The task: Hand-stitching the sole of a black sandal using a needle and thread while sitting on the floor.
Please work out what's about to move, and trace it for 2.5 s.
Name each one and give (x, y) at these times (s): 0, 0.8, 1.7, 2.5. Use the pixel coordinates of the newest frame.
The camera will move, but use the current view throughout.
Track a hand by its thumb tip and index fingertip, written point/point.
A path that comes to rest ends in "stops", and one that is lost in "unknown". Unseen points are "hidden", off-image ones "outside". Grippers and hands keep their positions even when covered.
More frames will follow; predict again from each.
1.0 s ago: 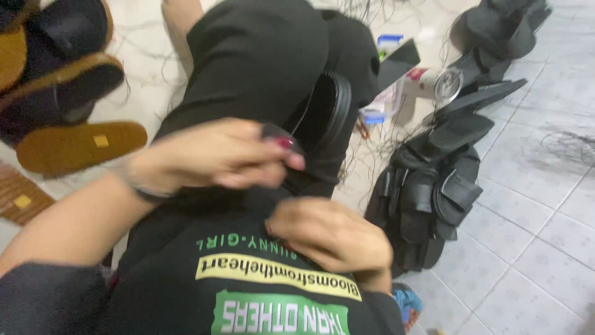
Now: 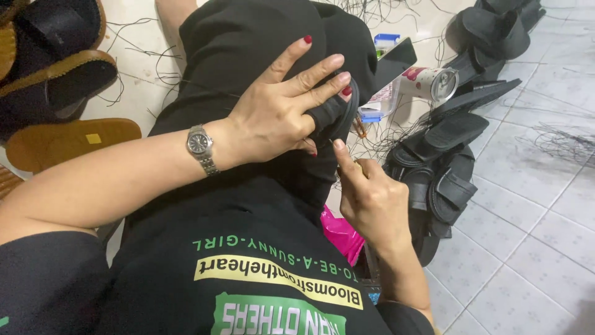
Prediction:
stitching awl with wooden handle: (338, 149) (329, 154) (338, 150) (385, 167)
black stitching thread: hidden hidden (323, 151) (267, 112)
left hand: (322, 142)/(328, 108) (308, 150)/(313, 121) (311, 158)/(319, 147) (321, 149)/(316, 128)
right hand: (349, 173)/(338, 141) (337, 171)/(335, 151) (357, 174)/(347, 155) (359, 171)/(361, 171)

